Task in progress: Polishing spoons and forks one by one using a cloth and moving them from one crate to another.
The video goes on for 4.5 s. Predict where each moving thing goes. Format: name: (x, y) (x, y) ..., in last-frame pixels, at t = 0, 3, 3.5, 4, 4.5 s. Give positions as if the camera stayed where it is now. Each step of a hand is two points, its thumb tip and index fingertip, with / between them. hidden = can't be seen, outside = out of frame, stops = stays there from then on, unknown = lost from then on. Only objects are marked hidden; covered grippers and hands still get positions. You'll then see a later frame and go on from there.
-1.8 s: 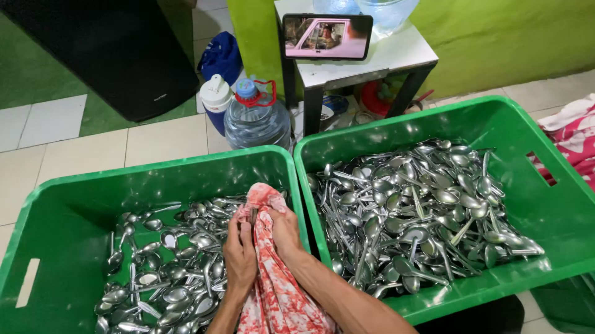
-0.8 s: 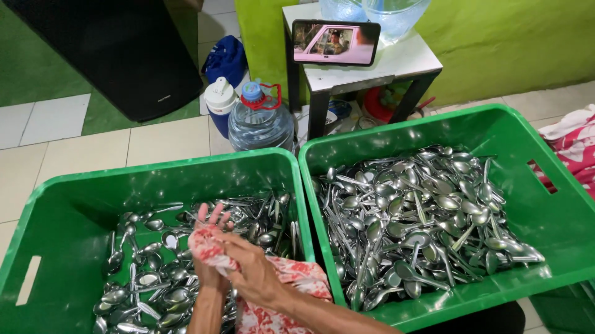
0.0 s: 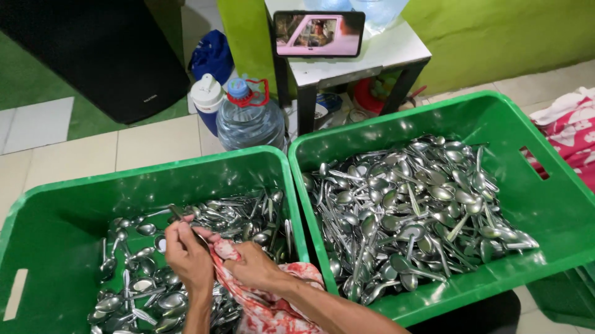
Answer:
red and white patterned cloth: (270, 292) (272, 306) (282, 325) (279, 305) (266, 288)
right hand: (228, 260)/(222, 262) (240, 252)/(250, 250) (254, 288)/(259, 280) (248, 277)/(252, 278) (229, 214)/(231, 208)

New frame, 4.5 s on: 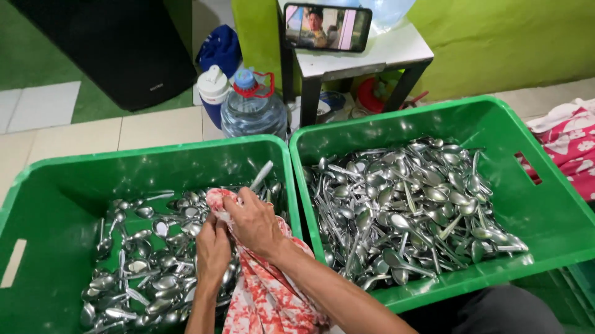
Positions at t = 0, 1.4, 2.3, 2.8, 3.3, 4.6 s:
red and white patterned cloth: (265, 278) (265, 278) (273, 285) (274, 288) (275, 284) (269, 286)
steel fork: (246, 191) (231, 242) (228, 240) (200, 234) (205, 233) (233, 203)
left hand: (221, 217)/(229, 215) (199, 211)/(206, 229) (192, 214)/(205, 224) (171, 214)/(183, 239) (188, 216)/(199, 237) (228, 223)/(237, 235)
right hand: (233, 204)/(235, 198) (227, 214)/(214, 222) (221, 241)/(238, 252) (218, 250)/(232, 260) (221, 247)/(245, 255) (238, 213)/(231, 208)

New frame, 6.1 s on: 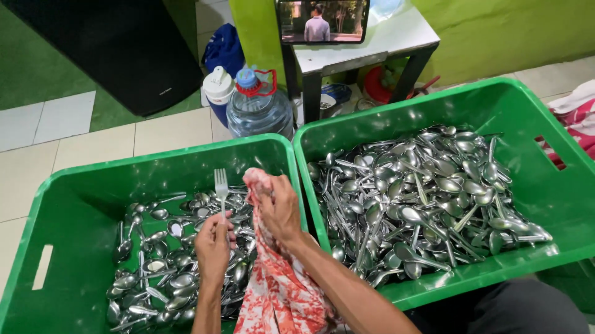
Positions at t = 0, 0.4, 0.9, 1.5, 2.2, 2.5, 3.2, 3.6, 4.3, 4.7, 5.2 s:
red and white patterned cloth: (279, 269) (273, 272) (281, 281) (285, 291) (283, 314) (284, 293) (282, 283) (273, 279) (277, 283) (280, 282) (287, 288)
steel fork: (223, 208) (223, 209) (223, 219) (168, 225) hidden hidden hidden hidden hidden hidden hidden
steel spoon: hidden hidden hidden hidden hidden hidden (219, 231) (222, 207) (220, 218) (226, 229) (225, 233)
left hand: (224, 222)/(232, 216) (226, 218)/(232, 220) (223, 217)/(224, 209) (149, 228)/(149, 229) (241, 213)/(239, 212) (259, 223)/(246, 210) (194, 218)/(191, 222) (196, 217)/(201, 219) (197, 218)/(205, 220) (202, 218)/(208, 221) (205, 213)/(213, 224)
right hand: (263, 186)/(262, 183) (253, 192)/(241, 194) (232, 228)/(238, 234) (235, 269)/(257, 259) (255, 289)/(260, 276) (251, 282)/(258, 273) (239, 245)/(237, 240) (259, 204)/(260, 197) (238, 208)/(236, 203) (252, 202)/(247, 203) (230, 236)/(242, 247)

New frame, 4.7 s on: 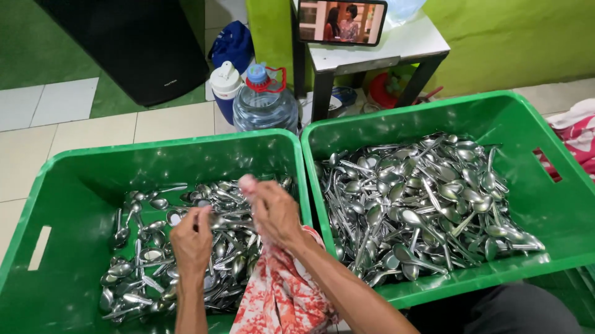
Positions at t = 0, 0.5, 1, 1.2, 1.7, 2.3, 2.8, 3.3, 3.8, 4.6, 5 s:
steel spoon: (229, 223) (228, 227) (209, 236) (212, 238) (217, 239) (238, 247) (222, 232) (229, 245) (195, 234) (204, 237) (244, 175)
left hand: (205, 210)/(211, 213) (209, 206)/(216, 217) (179, 211)/(189, 217) (179, 211)/(189, 218) (182, 208)/(194, 214) (210, 210)/(221, 220) (194, 218)/(207, 227) (199, 209)/(211, 215) (153, 210)/(168, 216) (164, 210)/(181, 215) (257, 241)/(250, 257)
right hand: (256, 197)/(252, 198) (233, 229)/(244, 241) (235, 245)/(241, 252) (235, 249)/(243, 254) (234, 243)/(237, 252) (231, 243)/(232, 250) (242, 245)/(242, 236) (228, 256)/(238, 259) (240, 245)/(236, 253) (230, 244)/(231, 239) (258, 196)/(259, 209)

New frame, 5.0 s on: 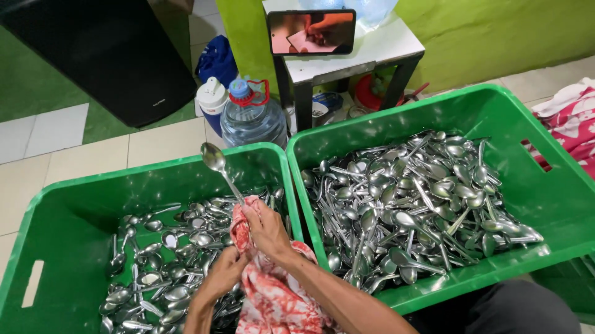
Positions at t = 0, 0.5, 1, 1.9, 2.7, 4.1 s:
steel spoon: (232, 186) (234, 178) (196, 221) (233, 220) (231, 220) (227, 218)
left hand: (251, 251)/(245, 267) (247, 242)/(245, 226) (203, 223)/(223, 221) (229, 230)/(238, 244) (230, 231)/(238, 237) (222, 233)/(229, 236)
right hand: (248, 206)/(250, 219) (251, 201)/(252, 213) (225, 245)/(232, 254) (240, 201)/(236, 204) (246, 197)/(243, 183) (256, 190)/(256, 182)

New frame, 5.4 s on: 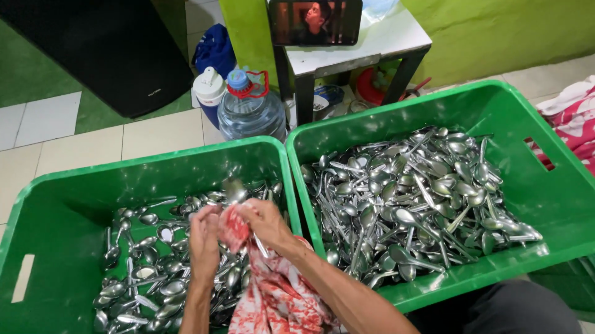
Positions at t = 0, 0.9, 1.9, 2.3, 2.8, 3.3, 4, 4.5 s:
red and white patterned cloth: (274, 283) (278, 293) (260, 278) (264, 272) (284, 269) (282, 266) (285, 279) (289, 287)
steel utensil: hidden hidden hidden hidden hidden hidden (212, 225) (243, 196)
left hand: (215, 219)/(218, 213) (200, 218)/(225, 211) (173, 217)/(201, 208) (292, 317)/(288, 285) (208, 239)/(211, 233) (223, 238)/(225, 232) (196, 226)/(198, 235) (221, 213)/(227, 228)
right hand: (240, 209)/(242, 224) (218, 248)/(212, 240) (224, 218)/(214, 206) (241, 217)/(229, 209) (250, 206)/(246, 195) (264, 198)/(255, 195) (249, 202)/(251, 199) (237, 218)/(230, 210)

